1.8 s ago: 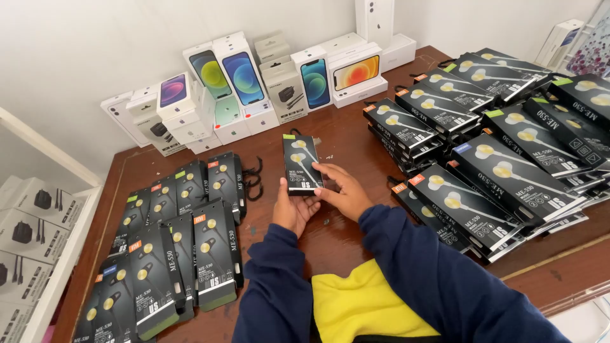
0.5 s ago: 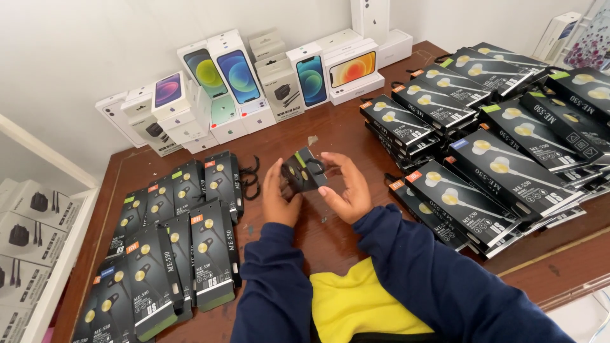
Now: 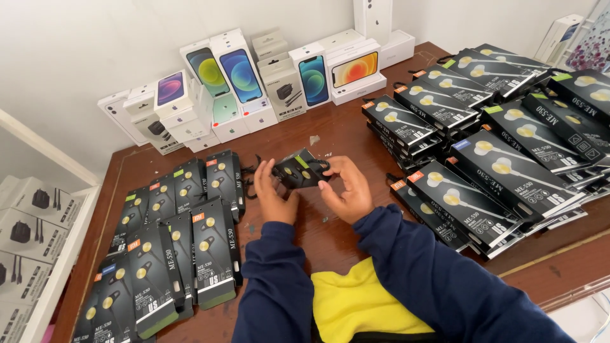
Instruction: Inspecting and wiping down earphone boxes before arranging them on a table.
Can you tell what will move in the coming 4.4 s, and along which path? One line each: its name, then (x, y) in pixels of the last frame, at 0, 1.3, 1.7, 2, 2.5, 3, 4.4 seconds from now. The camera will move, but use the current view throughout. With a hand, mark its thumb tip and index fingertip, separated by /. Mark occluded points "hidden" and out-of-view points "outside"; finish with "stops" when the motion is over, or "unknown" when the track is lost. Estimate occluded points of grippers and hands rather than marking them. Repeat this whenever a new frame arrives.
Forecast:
short black cord handle: (320, 169) (338, 149) (349, 147) (351, 153) (349, 151) (359, 149) (314, 140)
left hand: (294, 190)/(272, 159) (285, 188)/(267, 169) (279, 187)/(269, 169) (278, 189)/(273, 175) (278, 188)/(265, 170) (269, 181)/(268, 167) (294, 181)/(280, 169)
right hand: (321, 178)/(328, 175) (332, 168)/(342, 159) (337, 163)/(348, 158) (342, 158)/(349, 162) (333, 162)/(346, 158) (349, 152)/(353, 154) (320, 173)/(321, 152)

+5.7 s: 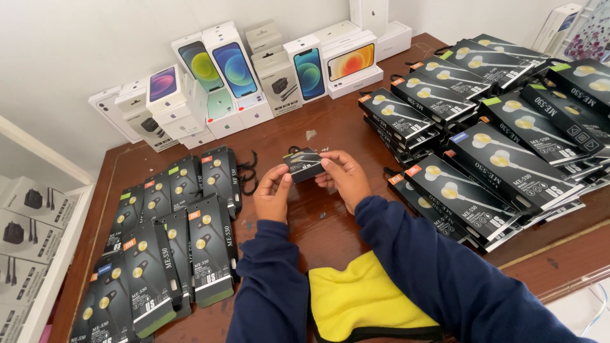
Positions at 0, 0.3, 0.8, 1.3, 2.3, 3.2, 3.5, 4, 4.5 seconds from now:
black earphone box with green label: (305, 165) (305, 160) (301, 151) (301, 145) (316, 161) (312, 151) (301, 148) (304, 149) (315, 161)
short black cord handle: (295, 149) (298, 143) (285, 121) (282, 96) (323, 137) (308, 108) (285, 108) (289, 99) (325, 131)
left hand: (289, 173)/(285, 166) (289, 172)/(280, 162) (291, 174)/(283, 160) (300, 180)/(286, 160) (298, 181)/(294, 161) (302, 180)/(294, 161) (298, 176)/(284, 160) stops
right hand: (324, 160)/(320, 154) (324, 160)/(322, 151) (325, 166)/(322, 151) (324, 174)/(323, 155) (325, 155)/(327, 145) (329, 155)/(326, 145) (323, 161)/(322, 148) (323, 166)/(325, 152) (330, 155)/(335, 136)

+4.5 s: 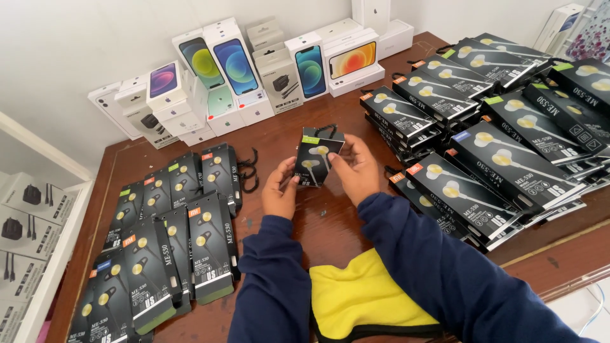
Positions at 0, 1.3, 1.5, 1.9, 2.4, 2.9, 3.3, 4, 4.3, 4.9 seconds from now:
black earphone box with green label: (316, 159) (297, 165) stops
short black cord handle: (326, 130) (314, 177) (316, 175) (318, 175) (324, 177) (325, 175) (319, 173) (308, 170) (311, 173) (313, 161)
left hand: (297, 175)/(293, 155) (301, 179)/(289, 147) (302, 179)/(291, 147) (305, 180)/(299, 151) (306, 184)/(306, 156) (300, 187)/(310, 156) (300, 185)/(297, 153) (296, 172)/(292, 172) (308, 176)/(303, 176) (304, 176)/(302, 183)
right hand: (331, 153)/(336, 135) (306, 183)/(308, 166) (311, 180)/(313, 163) (310, 181)/(314, 163) (311, 181)/(315, 164) (319, 183)/(315, 157) (312, 184)/(313, 150) (322, 165)/(308, 154) (323, 164)/(310, 159) (336, 171)/(328, 141)

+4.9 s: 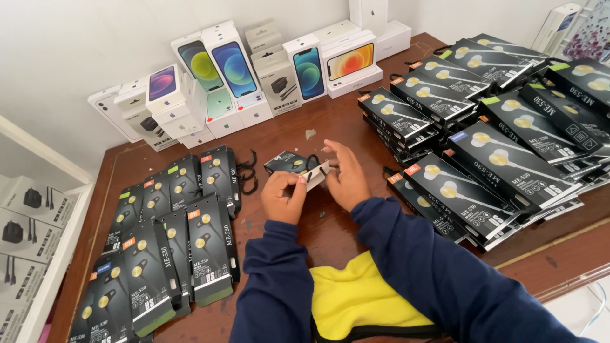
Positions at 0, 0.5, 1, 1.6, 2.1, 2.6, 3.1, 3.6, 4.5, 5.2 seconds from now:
short black cord handle: (312, 162) (305, 157) (304, 158) (310, 159) (306, 157) (302, 155) (304, 167) stops
left hand: (302, 177)/(301, 184) (297, 175)/(296, 176) (301, 174)/(300, 175) (306, 175)/(307, 174) (309, 180)/(309, 163) (311, 181)/(308, 159) (306, 178)/(308, 172) (302, 180)/(306, 173) (307, 181)/(308, 172) (312, 179)/(313, 171)
right hand: (335, 172)/(326, 142) (306, 178)/(305, 180) (313, 174)/(310, 176) (315, 170)/(316, 174) (311, 176)/(317, 168) (317, 171)/(322, 176) (316, 171)/(321, 168) (320, 171)/(321, 166) (321, 167)/(322, 166) (320, 165)/(323, 167)

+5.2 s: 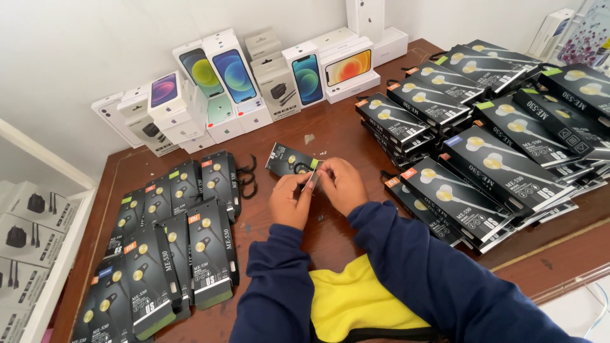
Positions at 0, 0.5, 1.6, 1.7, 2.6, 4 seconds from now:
black earphone box with green label: (291, 163) (296, 158) (294, 157) (296, 156) (313, 159) (282, 154)
short black cord handle: (301, 168) (298, 167) (298, 180) (298, 183) (245, 176) hidden
left hand: (310, 183)/(311, 175) (308, 180)/(310, 175) (311, 185)/(300, 160) (308, 182)/(304, 167) (246, 181)/(251, 180) (293, 179)/(274, 159)
right hand: (318, 170)/(321, 171) (316, 170)/(319, 171) (312, 171)/(314, 173) (310, 172)/(311, 172) (318, 184)/(331, 147) (312, 178)/(314, 161)

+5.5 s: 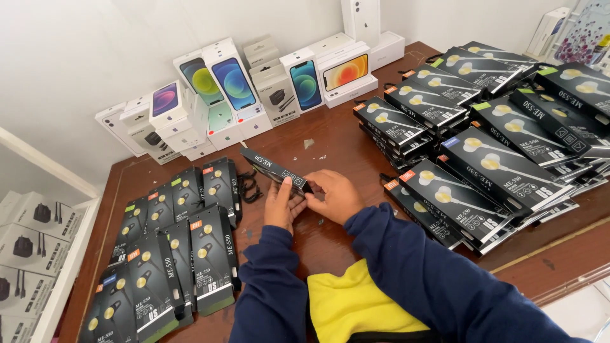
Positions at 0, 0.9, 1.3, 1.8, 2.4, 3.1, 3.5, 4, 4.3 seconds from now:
black earphone box with green label: (276, 171) (288, 165) (294, 166) (298, 167) (302, 176) (295, 178) (299, 179) (300, 189) (298, 195)
yellow cloth with black trim: (353, 303) (353, 303) (353, 303) (353, 303) (353, 303) (353, 303) (359, 286) (380, 268) (361, 245)
left hand: (290, 175)/(277, 173) (312, 181)/(275, 175) (305, 193)/(284, 176) (308, 196)/(290, 175) (299, 208)/(303, 184) (303, 210)/(313, 192) (300, 210)/(315, 191) (297, 226)/(320, 209) (315, 240)/(318, 238)
right hand: (304, 193)/(304, 178) (320, 183)/(315, 168) (322, 186)/(310, 161) (315, 186)/(315, 160) (327, 194)/(330, 197) (322, 214)/(327, 208) (358, 341)/(327, 338) (342, 243)/(340, 228) (330, 222)/(323, 218)

